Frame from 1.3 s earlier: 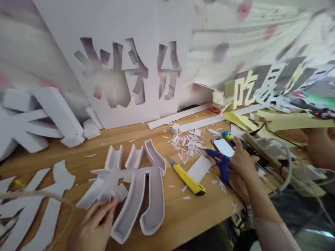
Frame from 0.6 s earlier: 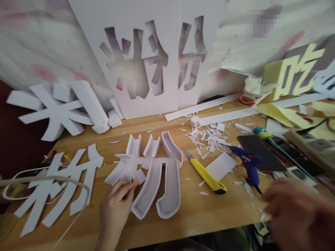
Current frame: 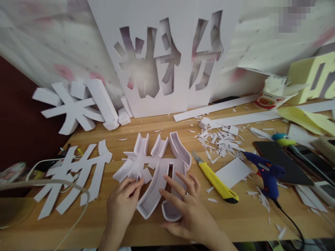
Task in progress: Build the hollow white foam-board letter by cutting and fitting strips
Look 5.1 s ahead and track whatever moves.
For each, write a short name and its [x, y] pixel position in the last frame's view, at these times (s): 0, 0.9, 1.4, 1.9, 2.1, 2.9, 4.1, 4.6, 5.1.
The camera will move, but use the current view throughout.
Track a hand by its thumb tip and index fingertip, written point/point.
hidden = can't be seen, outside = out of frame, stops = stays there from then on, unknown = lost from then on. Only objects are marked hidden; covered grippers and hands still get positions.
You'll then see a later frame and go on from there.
small white foam-board strip: [139, 177] [139, 176] [140, 176] [139, 177] [140, 176] [140, 176] [141, 172] stops
left hand: [141, 182]/[144, 181] [140, 181]/[144, 180] [140, 181]/[144, 180] [141, 182]/[144, 180] [140, 181]/[144, 179] [140, 181]/[144, 180] [141, 178]/[143, 175] [140, 175]/[144, 174] [142, 178]/[143, 176]
right hand: [163, 222]/[160, 192] [166, 214]/[160, 192] [164, 212]/[161, 192] [165, 211]/[161, 192] [165, 211]/[160, 192] [165, 208]/[160, 191] unknown

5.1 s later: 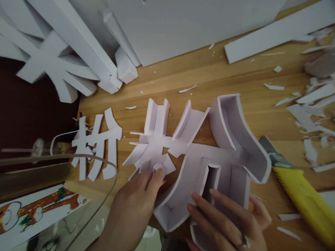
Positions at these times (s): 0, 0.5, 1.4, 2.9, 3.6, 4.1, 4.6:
left hand: [158, 183]/[162, 172] [158, 180]/[162, 166] [158, 181]/[163, 165] [162, 178]/[159, 165] [160, 177]/[159, 165] [163, 179]/[158, 167] [162, 181]/[159, 169]
right hand: [195, 224]/[189, 210] [192, 243]/[189, 223] [192, 243]/[187, 225] [193, 242]/[188, 224] [191, 245]/[188, 226] [193, 244]/[188, 227] [195, 244]/[189, 231]

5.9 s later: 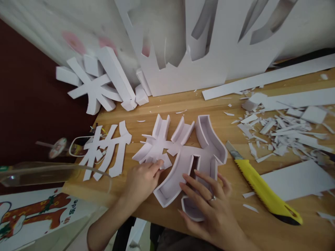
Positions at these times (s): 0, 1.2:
right hand: [179, 208]/[180, 186] [183, 194]/[180, 186]

